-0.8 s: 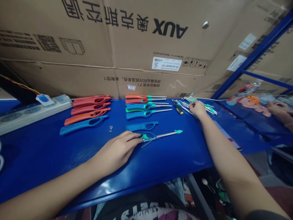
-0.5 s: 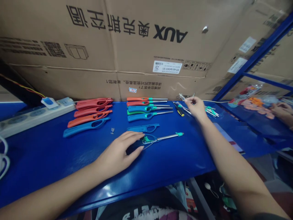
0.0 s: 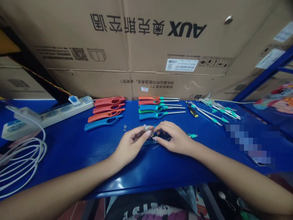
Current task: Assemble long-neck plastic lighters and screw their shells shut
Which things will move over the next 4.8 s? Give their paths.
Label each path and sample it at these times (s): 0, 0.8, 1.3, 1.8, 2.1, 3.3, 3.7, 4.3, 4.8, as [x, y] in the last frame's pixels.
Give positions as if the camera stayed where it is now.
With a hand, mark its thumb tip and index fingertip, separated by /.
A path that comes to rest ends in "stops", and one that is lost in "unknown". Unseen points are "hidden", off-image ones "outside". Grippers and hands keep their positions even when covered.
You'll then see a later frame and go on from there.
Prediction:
small igniter with wire: [146, 128] [149, 130] [152, 133] [153, 137] [154, 138] [154, 138] [154, 136] [154, 137] [154, 135]
left hand: [152, 132]/[154, 130] [152, 135]/[150, 129] [153, 138]/[153, 133] [152, 138]/[157, 136] [153, 139]/[157, 137] [154, 140]/[158, 139] [154, 139]/[157, 136] [154, 138]/[156, 136] [154, 136]/[155, 134]
right hand: [155, 140]/[155, 136] [160, 140]/[160, 140] [159, 139]/[159, 140] [159, 137]/[158, 138] [159, 137]/[156, 138] [157, 139]/[157, 141] [156, 137]/[158, 138] stops

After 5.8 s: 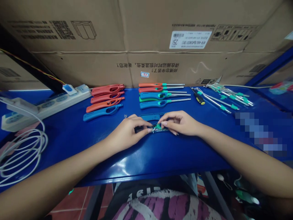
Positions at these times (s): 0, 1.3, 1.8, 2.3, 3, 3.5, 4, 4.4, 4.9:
blue lighter shell half: [153, 117] [153, 117] [153, 117] [153, 117] [153, 117] [153, 117] [153, 117] [156, 117] [160, 113]
left hand: [152, 130]/[154, 128] [148, 130]/[149, 131] [148, 132]/[149, 131] [147, 132]/[149, 131] [152, 136]/[157, 130] [149, 135]/[161, 130] [148, 134]/[161, 131] [147, 134]/[161, 130] [149, 127]/[157, 119]
right hand: [162, 124]/[159, 124] [161, 125]/[158, 125] [163, 135]/[152, 133] [164, 134]/[154, 129] [168, 129]/[166, 129] [169, 127]/[167, 128] [167, 127]/[166, 129] [168, 123]/[165, 122] [168, 114]/[170, 115]

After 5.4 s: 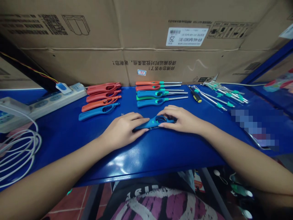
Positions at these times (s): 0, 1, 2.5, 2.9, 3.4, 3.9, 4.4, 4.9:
blue long-neck lighter body with metal tube: [153, 125] [152, 125] [153, 119] [153, 120] [150, 116] [151, 123] [151, 126] [157, 123]
blue lighter shell half: [152, 123] [151, 123] [153, 117] [153, 118] [150, 115] [151, 121] [151, 125] [157, 123]
left hand: [147, 129]/[150, 120] [144, 130]/[149, 121] [148, 126]/[148, 117] [145, 127]/[147, 120] [141, 122]/[144, 117] [147, 128]/[149, 127] [147, 131]/[148, 130] [146, 130]/[148, 120]
right hand: [160, 127]/[158, 118] [161, 127]/[158, 121] [168, 116]/[164, 114] [166, 118]/[163, 109] [178, 107]/[179, 106] [164, 121]/[163, 118] [163, 124]/[162, 123] [176, 108]/[180, 107]

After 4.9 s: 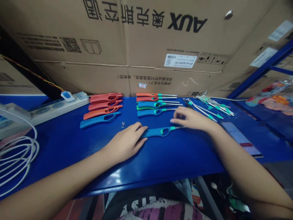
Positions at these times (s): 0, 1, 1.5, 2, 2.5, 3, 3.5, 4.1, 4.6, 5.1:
blue long-neck lighter body with metal tube: [157, 132] [154, 140] [154, 140] [159, 139] [157, 139] [156, 139] [156, 139] [160, 138] [162, 138] [162, 138]
blue lighter shell half: [157, 131] [155, 139] [155, 139] [160, 138] [158, 138] [157, 138] [157, 138] [160, 137] stops
black and yellow screwdriver: [189, 105] [142, 115] [142, 116] [154, 107] [145, 115] [143, 117] [144, 116] [160, 107] [169, 110] [170, 111]
tiny silver screw: hidden hidden hidden [129, 116] [122, 121] [121, 123] [120, 120] [134, 116] [144, 128] [145, 130]
left hand: [146, 138]/[148, 129] [149, 146]/[152, 137] [149, 146]/[152, 137] [150, 146]/[154, 136] [150, 146]/[154, 136] [150, 146]/[154, 136] [150, 146]/[154, 136] [152, 142]/[154, 132] [149, 132]/[148, 127] [148, 132]/[149, 132]
right hand: [173, 119]/[177, 118] [140, 113]/[140, 113] [140, 115]/[140, 114] [158, 101]/[155, 104] [148, 114]/[146, 112] [146, 118]/[144, 115] [147, 118]/[145, 114] [169, 99]/[164, 103] [176, 97]/[173, 104] [177, 96]/[174, 105]

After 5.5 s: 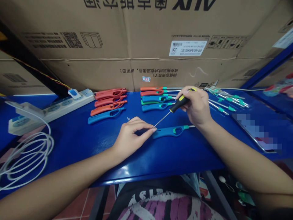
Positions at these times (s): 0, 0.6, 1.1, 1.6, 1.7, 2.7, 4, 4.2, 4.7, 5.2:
blue long-neck lighter body with metal tube: [168, 132] [164, 133] [164, 132] [163, 133] [163, 133] [162, 134] [166, 134] stops
blue lighter shell half: [168, 131] [164, 132] [163, 132] [162, 132] [162, 132] [161, 134] [166, 133] stops
black and yellow screwdriver: [177, 106] [167, 112] [170, 109] [167, 110] [167, 110] [163, 115] [167, 115] [161, 115] [168, 119] [164, 117]
left hand: [155, 129]/[155, 130] [158, 139]/[157, 141] [160, 143]/[159, 128] [155, 139]/[158, 130] [155, 139]/[158, 130] [156, 139]/[158, 131] [160, 143]/[164, 134] stops
right hand: [182, 90]/[180, 99] [157, 122]/[156, 96] [160, 117]/[164, 94] [158, 119]/[160, 96] [158, 119]/[160, 96] [156, 127]/[154, 100] [161, 123]/[156, 102] [163, 118]/[154, 100] [162, 125]/[155, 105] [164, 121]/[155, 106]

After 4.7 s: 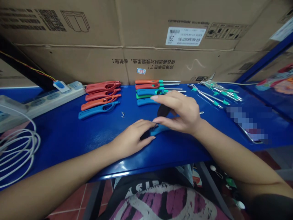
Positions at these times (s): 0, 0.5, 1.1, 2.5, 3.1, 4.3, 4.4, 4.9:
right hand: [157, 118]/[149, 98] [159, 114]/[149, 98] [163, 110]/[150, 97] [164, 109]/[151, 94] [162, 115]/[151, 102] [158, 122]/[147, 102] [163, 115]/[146, 99] [152, 123]/[149, 107]

